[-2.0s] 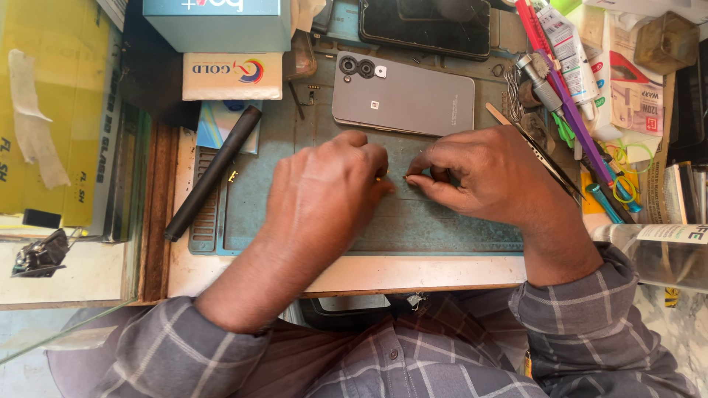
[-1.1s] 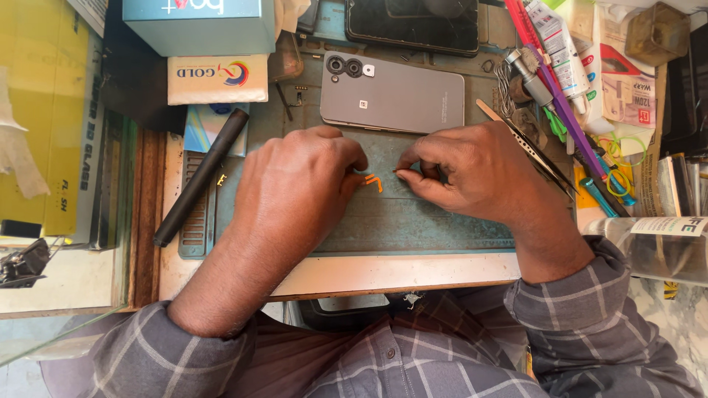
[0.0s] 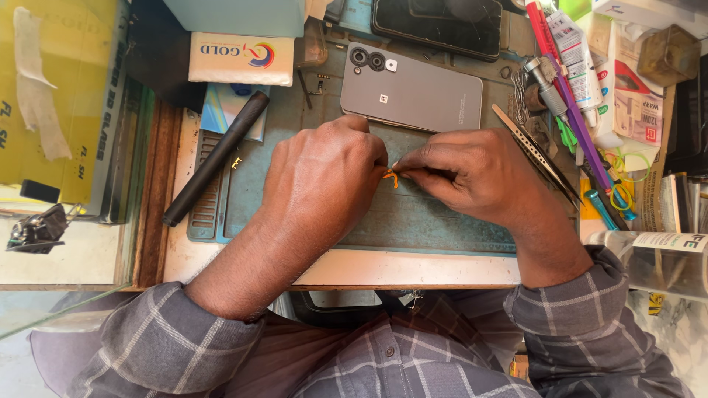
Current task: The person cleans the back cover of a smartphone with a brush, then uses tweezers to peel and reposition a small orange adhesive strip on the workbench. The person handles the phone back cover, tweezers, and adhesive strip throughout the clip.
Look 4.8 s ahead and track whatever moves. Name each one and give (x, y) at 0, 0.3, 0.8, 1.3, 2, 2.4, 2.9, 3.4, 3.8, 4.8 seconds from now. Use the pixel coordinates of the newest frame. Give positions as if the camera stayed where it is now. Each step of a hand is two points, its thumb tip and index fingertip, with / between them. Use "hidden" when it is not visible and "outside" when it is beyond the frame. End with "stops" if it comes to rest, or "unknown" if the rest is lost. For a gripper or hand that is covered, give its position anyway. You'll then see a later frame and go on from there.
tiny dark and gold flex piece: (395, 166) hidden hidden hidden (409, 161) (410, 161) (411, 162) (408, 164) (406, 165) (406, 153)
left hand: (375, 163)/(372, 167) (375, 162)/(373, 165) (377, 168)/(366, 176) (391, 168)/(380, 165) (388, 171)/(386, 167) (384, 171)/(376, 150) (385, 172)/(380, 156) (392, 167)/(388, 155) (401, 170)/(393, 164) (395, 160)/(391, 157)
right hand: (407, 178)/(404, 164) (407, 178)/(405, 164) (409, 178)/(410, 161) (412, 176)/(417, 163) (421, 164)/(422, 151) (403, 184)/(403, 162) (425, 170)/(422, 150) (413, 172)/(422, 161) (413, 173)/(422, 159) (531, 109)/(539, 102)

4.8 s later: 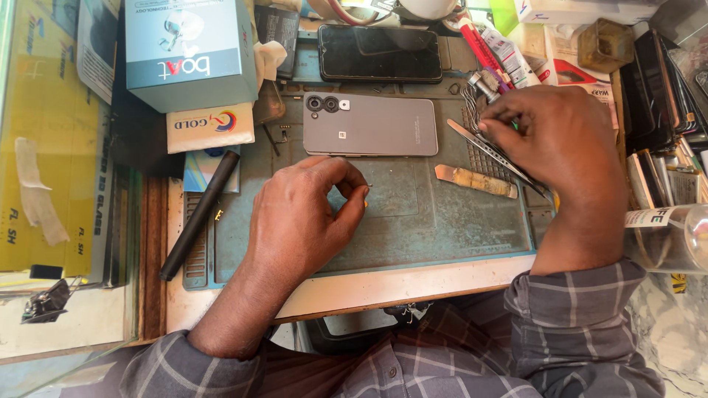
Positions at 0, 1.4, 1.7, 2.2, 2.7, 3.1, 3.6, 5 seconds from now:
black tweezers: (511, 161) (398, 193) (396, 195) (391, 197) (384, 195) (384, 191) stops
tiny dark and gold flex piece: (368, 186) (386, 192) (386, 196) hidden hidden hidden hidden (373, 190)
left hand: (358, 194)/(354, 192) (376, 199)/(371, 197) (375, 202)/(369, 199) (374, 195)/(368, 194) (367, 180)/(362, 182) (366, 178)/(360, 178) (365, 181)/(364, 172) (362, 177)/(368, 175)
right hand: (482, 124)/(489, 116) (411, 172)/(411, 154) (408, 175)/(408, 155) (400, 179)/(401, 155) (395, 191)/(389, 156) (395, 190)/(393, 160) (398, 178)/(390, 150) (394, 184)/(388, 155)

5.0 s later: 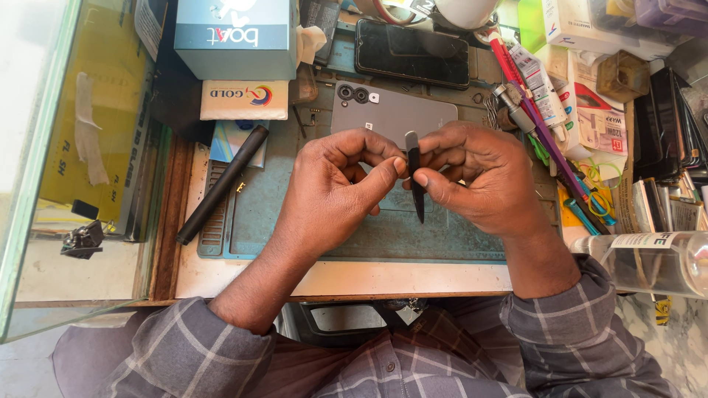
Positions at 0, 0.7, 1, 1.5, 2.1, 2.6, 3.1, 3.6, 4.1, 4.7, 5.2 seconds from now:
orange adhesive strip: (378, 189) (378, 189) (378, 189) (377, 192) (382, 204) (394, 189) (406, 172) (418, 155) (407, 164) stops
black tweezers: (416, 178) (409, 183) (377, 170) (367, 180) (369, 183) (368, 181) (388, 189) (403, 192) (400, 190) stops
tiny dark and gold flex piece: (405, 179) (392, 156) (386, 147) (376, 148) (378, 150) (376, 147) (394, 152) (405, 158) (403, 156) stops
left hand: (398, 165)/(402, 164) (404, 173)/(398, 170) (378, 151)/(370, 147) (365, 148)/(359, 151) (369, 150)/(363, 151) (367, 149)/(360, 150) (384, 157)/(383, 162) (396, 162)/(395, 165) (392, 166)/(390, 170) stops
right hand: (424, 176)/(422, 148) (422, 170)/(435, 161) (405, 175)/(400, 162) (390, 196)/(380, 176) (392, 211)/(400, 197) (396, 219)/(396, 206) (433, 164)/(434, 161) (435, 152)/(427, 139) (423, 159)/(424, 143) (419, 161)/(419, 133) (433, 146)/(426, 135)

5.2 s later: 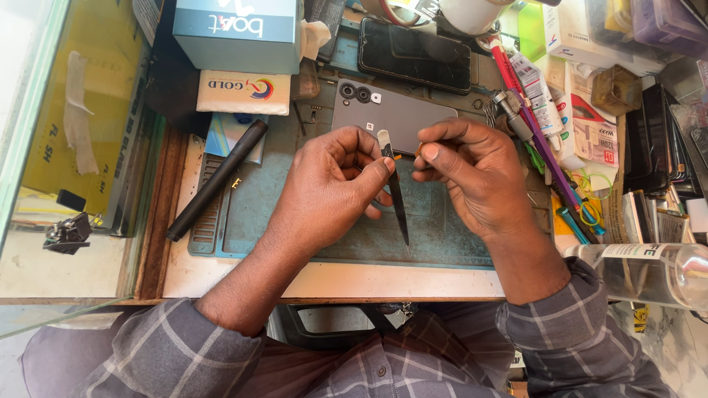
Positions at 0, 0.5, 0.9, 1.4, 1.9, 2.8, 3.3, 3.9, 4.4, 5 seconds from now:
orange adhesive strip: (402, 165) (402, 164) (401, 164) (402, 162) (402, 156) (405, 157) (404, 162) (405, 162) (406, 157) (407, 151)
right hand: (432, 149)/(425, 136) (425, 155)/(417, 139) (422, 159)/(418, 148) (422, 156)/(417, 148) (418, 157)/(414, 145) (422, 159)/(418, 150) (422, 165)/(425, 129) (422, 157)/(414, 143) (423, 156)/(420, 144) (422, 154)/(436, 139)

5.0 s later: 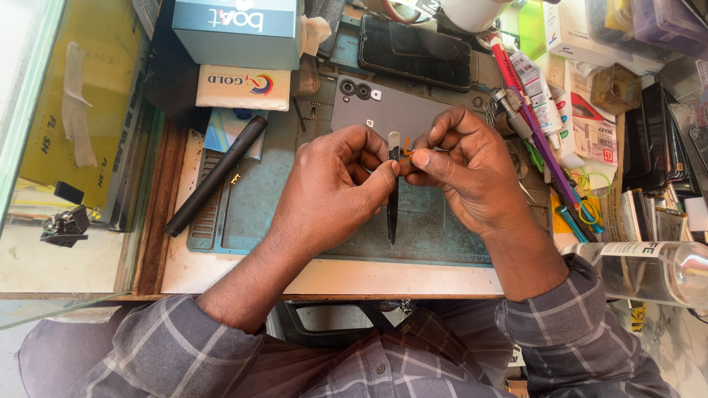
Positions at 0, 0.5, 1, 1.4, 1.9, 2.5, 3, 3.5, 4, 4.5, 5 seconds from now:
orange adhesive strip: (407, 149) (406, 152) (405, 152) (404, 153) (399, 161) (397, 162) (398, 161) (398, 159) (399, 157) (401, 166) (402, 169)
left hand: (397, 165)/(384, 171) (397, 166)/(388, 172) (397, 166)/(387, 173) (397, 166)/(387, 173) (391, 175)/(386, 178) (390, 177)/(384, 178) (389, 177)/(383, 179) (392, 175)/(385, 177) (393, 170)/(386, 174) (394, 170)/(387, 174) (382, 158)/(375, 161)
right hand: (422, 152)/(436, 137) (423, 155)/(437, 138) (422, 157)/(437, 140) (419, 156)/(435, 141) (416, 160)/(427, 146) (414, 160)/(427, 147) (414, 160)/(427, 147) (413, 159)/(427, 146) (416, 163)/(406, 153) (417, 166)/(407, 159) (412, 172)/(409, 169)

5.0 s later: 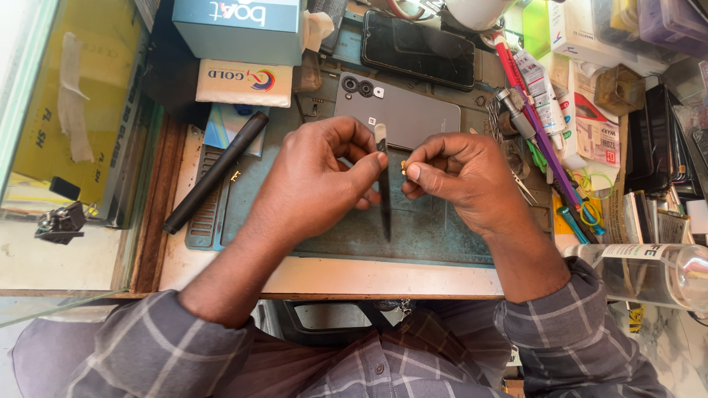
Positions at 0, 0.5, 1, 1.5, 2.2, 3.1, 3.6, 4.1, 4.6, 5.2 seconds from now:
orange adhesive strip: (404, 167) (405, 156) (407, 156) (406, 150) (403, 155) (406, 179) (406, 176) (407, 166) (412, 157) (420, 151)
black tweezers: (384, 185) (360, 229) stops
left hand: (385, 155)/(377, 158) (394, 172)/(383, 169) (395, 160)/(394, 161) (392, 155)/(390, 163) (386, 162)/(381, 172) (403, 162)/(406, 170) (396, 154)/(403, 164) (395, 149)/(400, 161) (388, 143)/(398, 152) (388, 141)/(397, 136)
right hand: (414, 170)/(411, 166) (418, 166)/(415, 160) (419, 168)/(418, 158) (427, 150)/(433, 136) (418, 161)/(423, 147) (411, 182)/(443, 182) (411, 176)/(415, 173) (413, 172)/(417, 169) (419, 161)/(426, 157) (425, 155)/(436, 151)

